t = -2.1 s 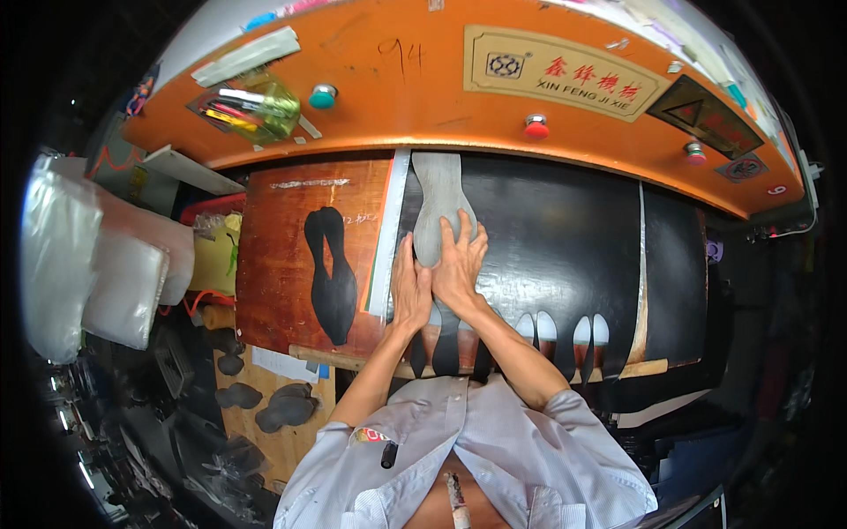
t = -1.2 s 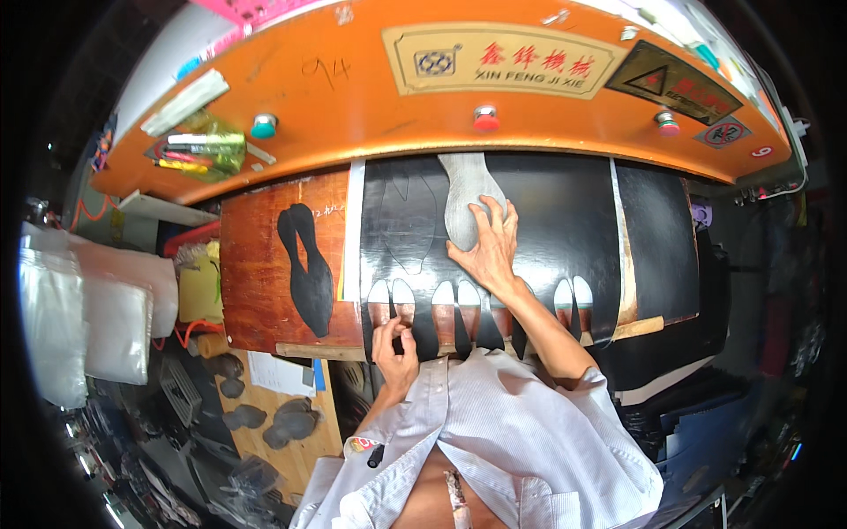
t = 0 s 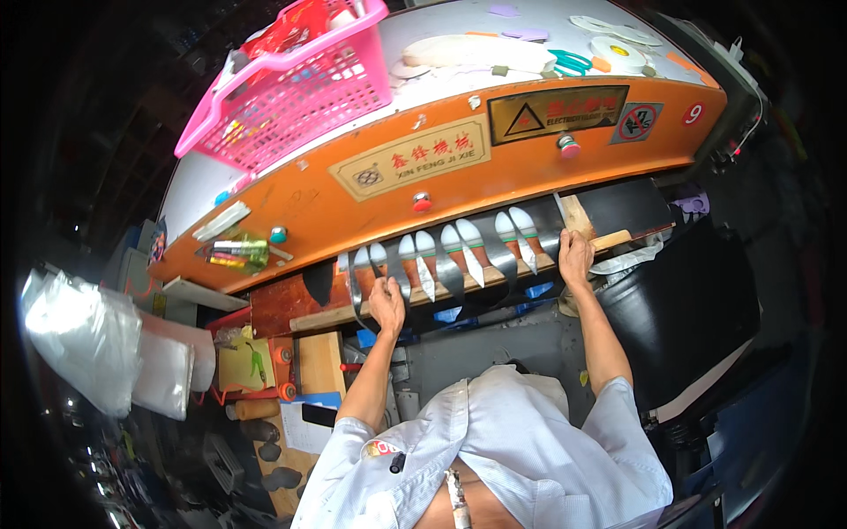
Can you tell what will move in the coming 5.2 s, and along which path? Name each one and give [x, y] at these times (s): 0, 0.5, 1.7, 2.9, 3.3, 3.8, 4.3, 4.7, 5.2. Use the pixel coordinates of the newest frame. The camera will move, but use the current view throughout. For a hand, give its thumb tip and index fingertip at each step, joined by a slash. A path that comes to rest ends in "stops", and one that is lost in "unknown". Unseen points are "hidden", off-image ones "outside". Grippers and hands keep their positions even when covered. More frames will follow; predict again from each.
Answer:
grey shoe-shaped cutting die: hidden [434, 248] [476, 254] hidden hidden [474, 241] [522, 235] stops
glossy black leather sheet: [453, 246] [454, 275] [459, 296] [454, 232] [447, 239] [456, 278] stops
red-brown wooden sliding board: [443, 264] [446, 297] [447, 315] [454, 243] [442, 255] [452, 294] [452, 294] [452, 294] [462, 293]
stack of black leather shoe uppers: [319, 283] [317, 318] [325, 338] [321, 264] [320, 274] [329, 314] stops
left hand: [392, 278]/[390, 284] [403, 329]/[395, 319] [411, 374]/[408, 365] [385, 259]/[378, 252] [392, 272]/[385, 262] [437, 290]/[428, 264] [473, 305]/[462, 279] [420, 353]/[420, 344] [425, 325]/[418, 316]
right hand: [564, 230]/[567, 242] [566, 277]/[576, 274] [483, 302]/[491, 268] [548, 215]/[554, 221] [552, 234]/[561, 239] [477, 286]/[491, 246] [536, 296]/[541, 256] [528, 288]/[542, 252] [542, 218]/[552, 214]

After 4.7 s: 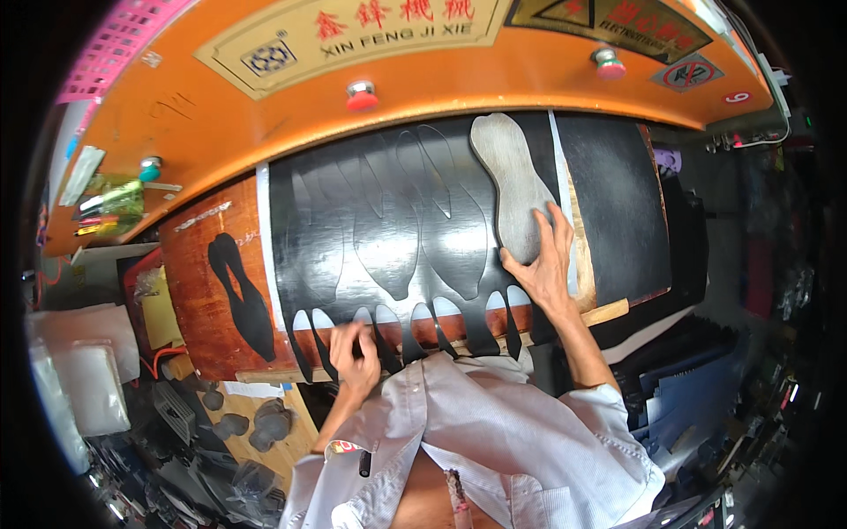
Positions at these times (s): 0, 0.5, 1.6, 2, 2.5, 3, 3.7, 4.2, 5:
grey shoe-shaped cutting die: [515, 185] [520, 184] [527, 200] [530, 206] [528, 243] [619, 282] [613, 291] stops
glossy black leather sheet: [417, 231] [414, 240] [407, 184] [422, 244] [429, 277] [440, 282] [448, 279] [450, 288] [467, 288]
red-brown wooden sliding board: [410, 251] [413, 232] [401, 160] [412, 212] [410, 244] stops
stack of black leather shoe uppers: [244, 299] [238, 275] [228, 247] [239, 286] [255, 338] stops
bunch of black leather cutouts: hidden hidden hidden hidden hidden hidden [533, 335] [415, 296] [292, 268]
left hand: [365, 330]/[365, 320] [367, 283]/[358, 270] [350, 208]/[346, 211] [369, 307]/[359, 291] [482, 297]/[479, 259] [489, 323]/[479, 281] [508, 351]/[542, 322] [429, 329]/[446, 300] [259, 312]/[254, 254]
right hand: [508, 253]/[537, 213] [557, 183]/[571, 179] [546, 191]/[546, 194] [552, 272]/[558, 271] [506, 292]/[540, 247] [589, 311]/[620, 290] [558, 339]/[540, 344] [530, 356]/[530, 355] [499, 356]/[503, 356]

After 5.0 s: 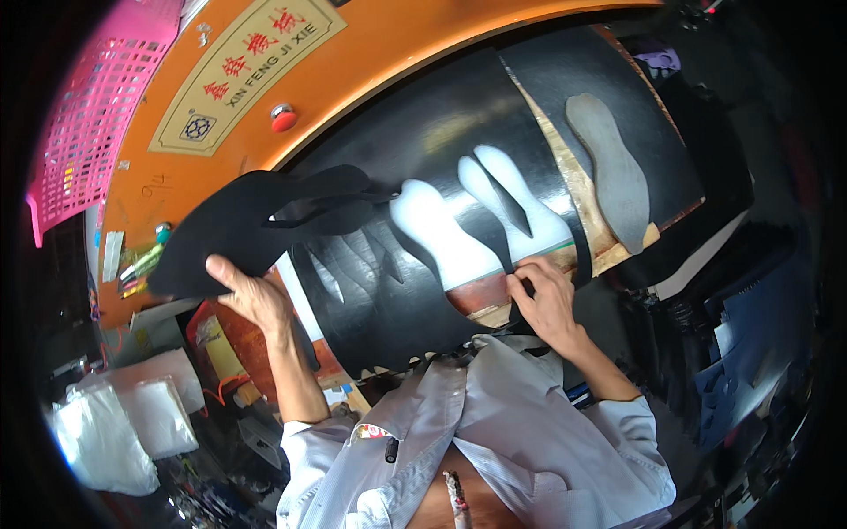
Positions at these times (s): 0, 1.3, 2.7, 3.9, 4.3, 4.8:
glossy black leather sheet: [430, 212] [398, 227] [346, 208] stops
stack of black leather shoe uppers: [284, 329] [284, 329] [284, 329] [287, 309] stops
bunch of black leather cutouts: [251, 227] [370, 283] [261, 312] [292, 305] stops
left hand: [222, 258]/[228, 229] [374, 333]/[390, 305] [240, 316]/[240, 300] [325, 326]/[288, 331] [324, 333]/[283, 338] [288, 309]/[266, 310]
right hand: [506, 282]/[513, 282] [416, 334]/[408, 323] [304, 332]/[308, 322] [295, 290]/[289, 292] [273, 273]/[261, 259] [293, 277]/[277, 266]

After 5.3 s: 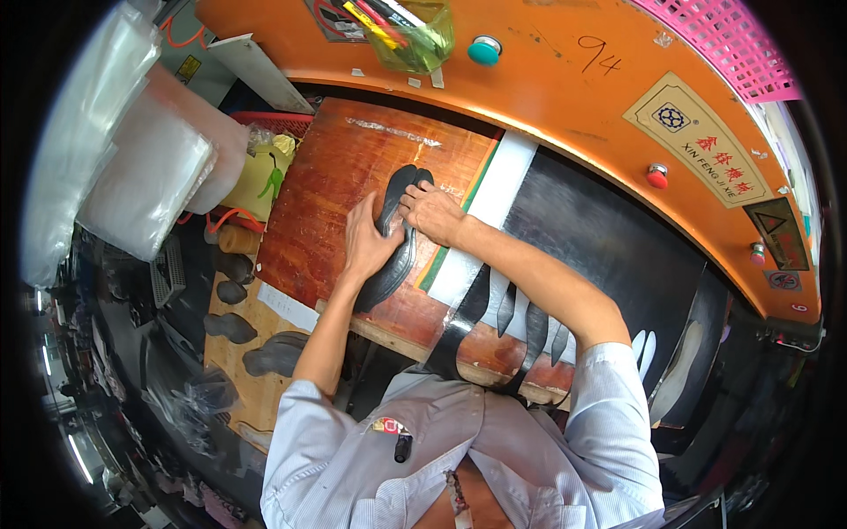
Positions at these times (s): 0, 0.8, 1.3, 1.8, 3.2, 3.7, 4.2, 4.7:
grey shoe-shaped cutting die: [679, 368] [679, 368] [679, 368] [679, 354] [579, 234] [603, 202] [614, 203] [626, 204]
glossy black leather sheet: [602, 258] [602, 258] [601, 292] [583, 297] [585, 286] [588, 236] [606, 224] [599, 230]
red-brown wooden sliding board: [490, 258] [490, 258] [490, 258] [490, 258] [511, 292] [539, 238] [564, 228] [565, 231]
stack of black leather shoe uppers: [393, 241] [401, 240] [390, 233] [390, 233] [390, 233] [417, 158] [445, 138] [439, 152]
bunch of black leather cutouts: [393, 241] [401, 240] [390, 233] [390, 233] [390, 233] [417, 158] [445, 138] [439, 152]
left hand: [401, 233]/[370, 195] [391, 288]/[358, 250] [515, 242]/[521, 210] [492, 260]/[500, 231] [445, 292]/[440, 276] [475, 211]/[468, 216] [484, 179]/[474, 190] [486, 198]/[480, 199]
right hand: [421, 218]/[408, 210] [433, 224]/[420, 212] [662, 329]/[671, 328] [649, 377]/[680, 371] [612, 297]/[625, 283] [742, 255]/[736, 257] [681, 296]/[674, 301] [669, 310]/[666, 320]

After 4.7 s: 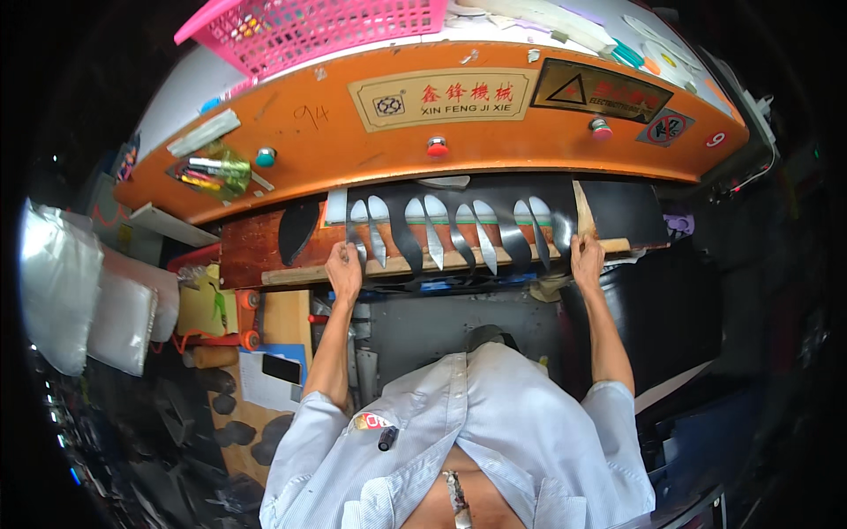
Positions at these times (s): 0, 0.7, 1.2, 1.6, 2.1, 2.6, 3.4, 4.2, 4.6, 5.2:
grey shoe-shaped cutting die: [445, 183] [396, 237] [486, 232] [512, 198] hidden hidden [486, 240] [565, 293] [622, 289] [624, 267]
glossy black leather sheet: [461, 214] [467, 272] [467, 272] [457, 240] [463, 204] [458, 207] [469, 270] [513, 307] [489, 296] [488, 278]
red-brown wooden sliding board: [443, 231] [446, 289] [446, 289] [451, 259] [451, 231] [440, 223] [447, 290] stops
stack of black leather shoe uppers: [298, 230] [299, 298] [299, 298] [298, 256] [298, 211] [293, 219] [302, 260] stops
bunch of black leather cutouts: [298, 230] [299, 298] [299, 298] [299, 254] [304, 204] [298, 217] [326, 289] stops
left hand: [350, 244]/[351, 247] [388, 282]/[365, 259] [385, 280]/[365, 258] [413, 287]/[409, 277] [424, 228]/[418, 235] [427, 224]/[419, 232] [443, 288]/[434, 272] [503, 272]/[496, 240] [447, 270]/[431, 241] [520, 330]/[529, 274]
right hand: [574, 238]/[579, 248] [421, 279]/[425, 236] [515, 275]/[515, 231] [551, 177]/[559, 169] [571, 198]/[572, 194] [511, 227]/[518, 218] [504, 281]/[517, 230] [571, 326]/[581, 296] [615, 309]/[638, 292] [542, 331]/[552, 289]

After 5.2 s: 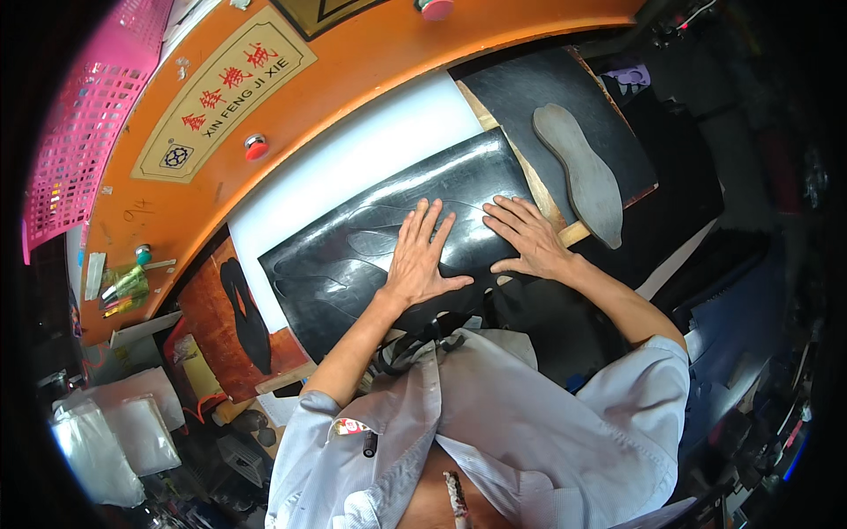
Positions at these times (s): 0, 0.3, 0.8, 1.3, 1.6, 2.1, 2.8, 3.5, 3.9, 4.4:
glossy black leather sheet: [404, 238] [388, 236] [399, 231] [388, 237] [398, 239] [390, 246] [433, 242] [393, 248] stops
stack of black leather shoe uppers: [247, 317] [247, 317] [247, 317] [247, 317] [247, 317] [247, 317] [247, 317] [247, 317] [247, 317] [215, 312]
black leather shoe upper cutouts: [443, 238] [454, 223] [306, 206] [238, 306] [380, 286] [369, 296] [148, 350] [238, 302] [250, 298] [249, 296]
left hand: [467, 279]/[450, 213] [465, 259]/[449, 199] [304, 210]/[333, 223] [258, 301]/[245, 277] [367, 310]/[375, 267] [402, 327]/[383, 275] [136, 361]/[139, 348] [243, 323]/[238, 314] [241, 346]/[237, 325] [256, 275]/[227, 274]
right hand: [495, 269]/[485, 219] [492, 223]/[484, 197] [451, 154]/[449, 155] [433, 171]/[438, 168] [429, 278]/[438, 252] [418, 272]/[413, 273] [417, 257]/[429, 270] [421, 260]/[432, 271] stops

